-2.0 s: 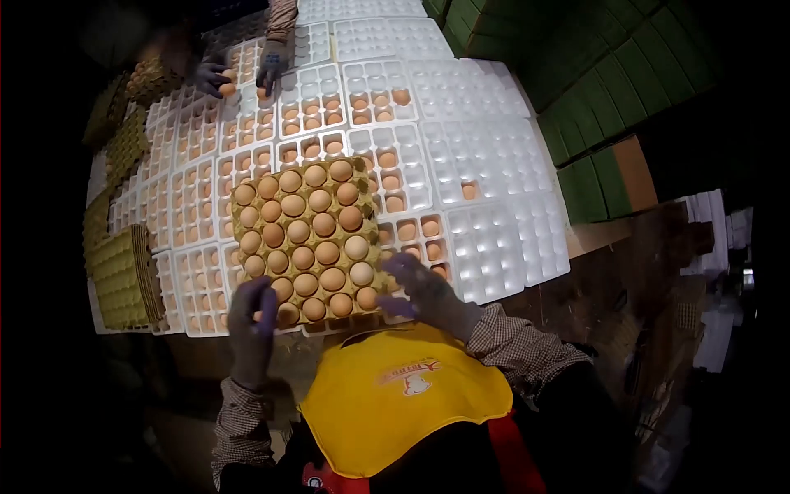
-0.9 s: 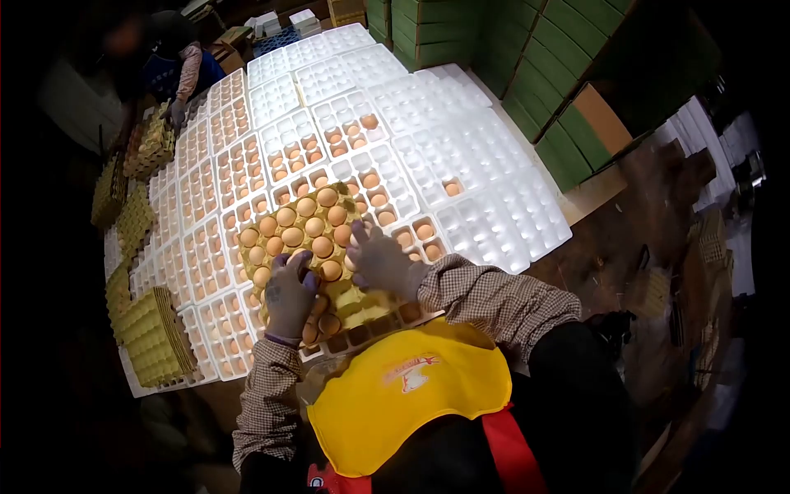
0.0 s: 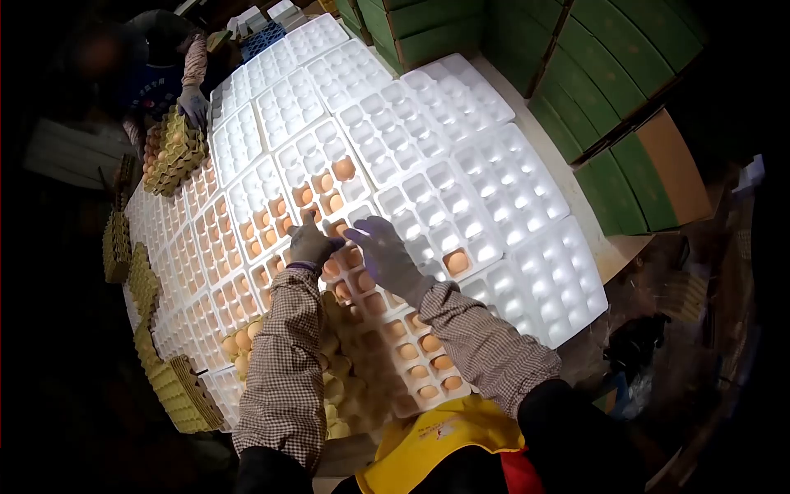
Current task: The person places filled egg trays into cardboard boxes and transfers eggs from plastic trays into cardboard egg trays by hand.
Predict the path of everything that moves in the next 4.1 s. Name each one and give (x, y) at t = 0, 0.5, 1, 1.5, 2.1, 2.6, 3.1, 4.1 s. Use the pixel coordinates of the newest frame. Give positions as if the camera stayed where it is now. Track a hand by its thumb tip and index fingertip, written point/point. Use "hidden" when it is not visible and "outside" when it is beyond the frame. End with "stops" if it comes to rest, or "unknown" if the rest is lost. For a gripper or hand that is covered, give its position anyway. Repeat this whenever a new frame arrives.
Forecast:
handful of brown eggs: (323, 235) (323, 267) hidden hidden hidden hidden hidden hidden
handful of brown eggs: hidden hidden (241, 371) (242, 332) (430, 261) (425, 252) hidden hidden
handful of brown eggs: hidden (309, 357) (288, 345) (282, 301) (476, 234) hidden hidden hidden
brown egg: (343, 168) (343, 168) (343, 168) (343, 168) (343, 168) (346, 166) (342, 170) (249, 311)
left hand: (341, 235)/(313, 217) (252, 309)/(249, 295) (244, 354)/(246, 346) (275, 344)/(269, 324) (430, 289)/(432, 263) (360, 172)/(351, 167) (302, 431)/(288, 413) (251, 426)/(251, 416)
right hand: (365, 248)/(351, 234) (351, 361)/(343, 341) (286, 344)/(297, 330) (297, 317)/(290, 297) (481, 248)/(470, 234) (432, 240)/(423, 222) (347, 184)/(340, 171) (327, 444)/(305, 441)

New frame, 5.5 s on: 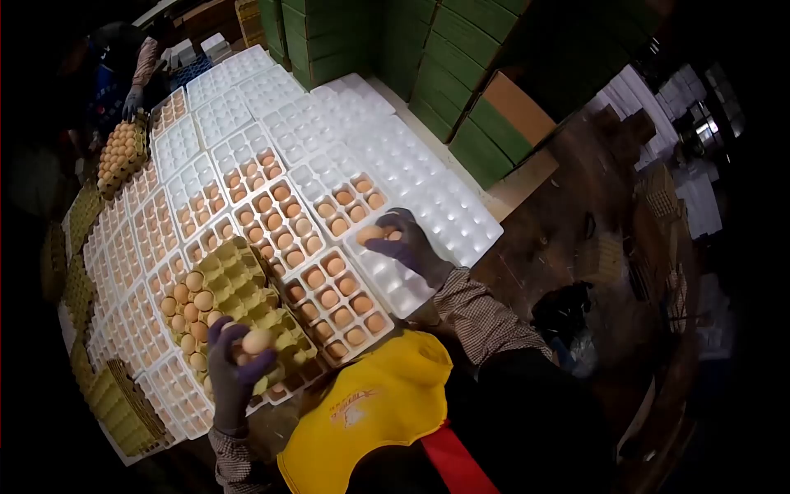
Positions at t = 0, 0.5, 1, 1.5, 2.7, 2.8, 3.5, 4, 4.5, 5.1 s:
handful of brown eggs: (249, 343) (381, 241) (366, 255) hidden hidden hidden hidden hidden hidden hidden
handful of brown eggs: (377, 233) (388, 209) (364, 227) hidden hidden hidden hidden hidden hidden hidden
handful of brown eggs: hidden hidden (188, 316) (171, 318) (393, 287) (401, 283) (413, 270) hidden hidden hidden
handful of brown eggs: hidden hidden (204, 297) (196, 294) (425, 284) (434, 273) (431, 266) hidden hidden hidden
handful of brown eggs: hidden hidden hidden hidden hidden hidden hidden (199, 372) (191, 408) (215, 405)
handful of brown eggs: hidden hidden hidden hidden hidden hidden hidden (165, 318) (170, 319) (169, 284)
left hand: (269, 353)/(249, 335) (390, 263)/(379, 243) (192, 331)/(183, 322) (183, 319)/(176, 309) (408, 314)/(395, 295) (414, 300)/(403, 278) (415, 216)/(413, 199) (193, 372)/(180, 374) (172, 391)/(187, 395) (223, 405)/(216, 410)
right hand: (368, 253)/(376, 230) (401, 243)/(392, 230) (273, 303)/(259, 289) (197, 308)/(199, 292) (422, 295)/(429, 279) (430, 282)/(434, 268) (442, 240)/(452, 223) (193, 348)/(172, 358) (179, 335)/(173, 313) (176, 307)/(173, 296)

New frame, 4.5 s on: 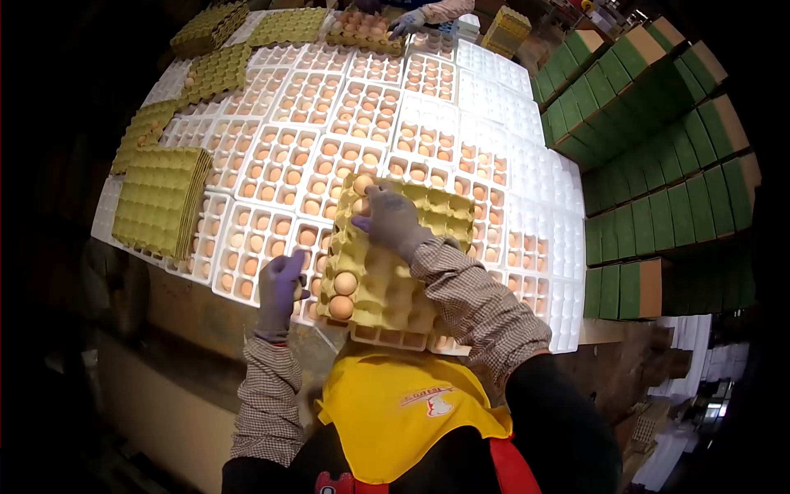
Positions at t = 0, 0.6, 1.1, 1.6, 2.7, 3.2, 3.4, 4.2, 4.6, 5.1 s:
yellow-green cardboard egg tray: (389, 266) (389, 266) (389, 266) (389, 266) (199, 177) (155, 190) stops
handful of brown eggs: (300, 284) (337, 305) (468, 302) (573, 301) hidden hidden hidden hidden hidden hidden
handful of brown eggs: (363, 198) (375, 169) (585, 292) (584, 294) hidden hidden hidden hidden hidden hidden
handful of brown eggs: hidden hidden hidden hidden hidden hidden hidden (426, 257) (438, 260) (536, 307)
handful of brown eggs: hidden hidden hidden hidden (444, 304) (444, 304) (444, 304) (487, 267) (487, 243) (587, 299)
left hand: (302, 254)/(303, 269) (351, 313)/(327, 308) (472, 310)/(465, 289) (572, 318)/(576, 300) (240, 233)/(230, 189) (192, 175)/(170, 170) (416, 315)/(423, 293) (440, 267)/(444, 247) (454, 279)/(447, 258) (538, 315)/(536, 297)
right hand: (358, 217)/(370, 196) (360, 190)/(363, 180) (584, 296)/(580, 288) (579, 312)/(584, 304) (518, 319)/(519, 305) (445, 339)/(460, 305) (431, 328)/(437, 312) (468, 275)/(467, 259) (472, 257)/(476, 242) (577, 305)/(576, 295)

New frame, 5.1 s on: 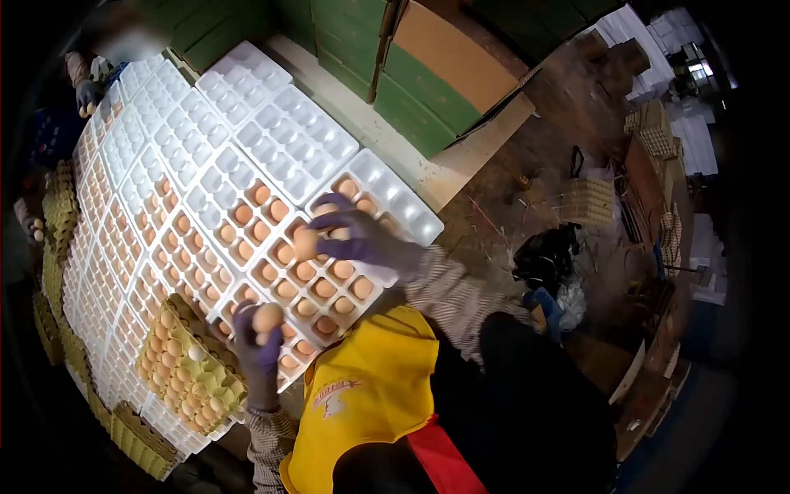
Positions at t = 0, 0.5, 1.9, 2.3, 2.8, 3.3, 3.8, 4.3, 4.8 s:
handful of brown eggs: (265, 320) (378, 200) hidden hidden hidden hidden hidden hidden hidden
handful of brown eggs: (316, 231) (414, 232) hidden hidden hidden hidden hidden hidden hidden
white egg: (195, 352) (195, 352) (195, 352) (195, 352) (194, 342) (165, 360) (173, 326) (189, 351) (191, 378)
handful of brown eggs: hidden hidden (171, 444) (170, 437) (170, 437) (169, 424) (142, 432) (166, 416) (166, 423)
pair of brown eggs: hidden hidden (203, 419) (210, 411) (195, 397) (176, 378) (172, 334) (188, 344) (188, 385)
left hand: (274, 326)/(257, 307) (390, 209)/(382, 183) (193, 429)/(183, 417) (192, 407)/(187, 402) (193, 410)/(185, 402) (202, 405)/(188, 391) (169, 414)/(158, 404) (205, 399)/(186, 398) (207, 404)/(185, 398)
right hand: (312, 256)/(308, 233) (423, 233)/(420, 208) (199, 413)/(192, 397) (224, 414)/(208, 412) (203, 363)/(189, 350) (156, 370)/(154, 357) (185, 357)/(169, 346) (175, 325)/(173, 345) (178, 382)/(174, 382)

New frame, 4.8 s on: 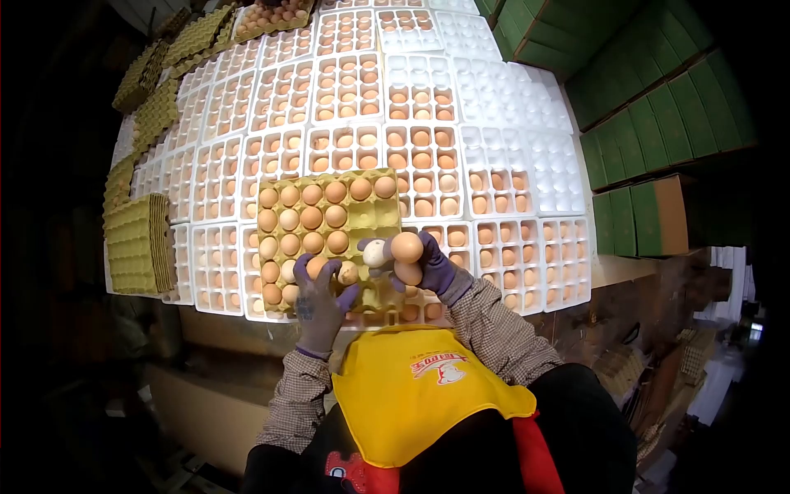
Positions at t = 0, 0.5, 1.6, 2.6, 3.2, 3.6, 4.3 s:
white egg: (375, 253) (385, 256) (361, 270) (361, 270) (361, 267) (233, 260) (119, 202)
handful of brown eggs: (328, 270) (335, 271) (462, 183) (591, 167) (541, 187) hidden hidden
pair of brown eggs: (407, 258) (412, 270) (559, 184) (559, 169) hidden hidden hidden
left hand: (355, 288)/(336, 264) (356, 287)/(341, 263) (422, 219)/(418, 189) (583, 194)/(584, 178) (338, 284)/(336, 259) (215, 267)/(235, 254) (120, 197)/(117, 202)
right hand: (404, 246)/(373, 242) (408, 268)/(376, 244) (555, 188)/(559, 178) (614, 207)/(608, 196) (358, 279)/(359, 251) (240, 281)/(240, 243) (290, 264)/(304, 237)

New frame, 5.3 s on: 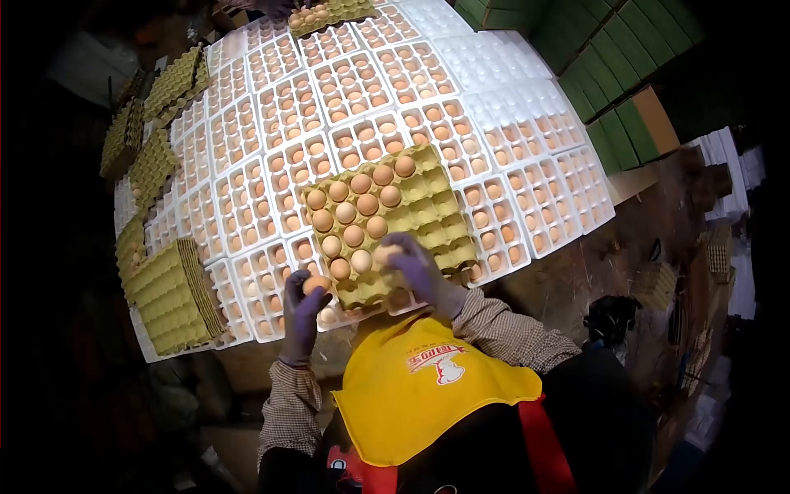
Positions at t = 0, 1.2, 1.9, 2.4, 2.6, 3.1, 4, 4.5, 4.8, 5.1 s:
handful of brown eggs: (316, 287) (463, 137) (514, 105) (495, 105) hidden hidden hidden hidden hidden hidden
handful of brown eggs: (386, 256) (512, 107) (491, 100) (491, 100) hidden hidden hidden hidden hidden hidden
handful of brown eggs: hidden hidden hidden hidden (341, 214) (354, 176) (541, 87) (547, 96) hidden hidden
handful of brown eggs: hidden hidden hidden (394, 190) (404, 153) (388, 162) (553, 83) (542, 80) hidden hidden
brown egg: hidden hidden hidden hidden hidden hidden hidden hidden (329, 210) (311, 216)
left hand: (317, 283)/(314, 277) (481, 153)/(477, 128) (535, 107)/(530, 97) (385, 241)/(381, 219) (350, 214)/(343, 209) (355, 178)/(352, 166) (544, 104)/(540, 88) (569, 102)/(560, 85) (328, 217)/(317, 197) (320, 221)/(308, 207)
right hand: (386, 251)/(383, 248) (513, 119)/(514, 105) (565, 101)/(554, 96) (396, 212)/(386, 197) (409, 156)/(407, 150) (391, 165)/(387, 161) (551, 91)/(542, 84) (590, 106)/(585, 101) (380, 201)/(370, 184) (348, 213)/(342, 190)

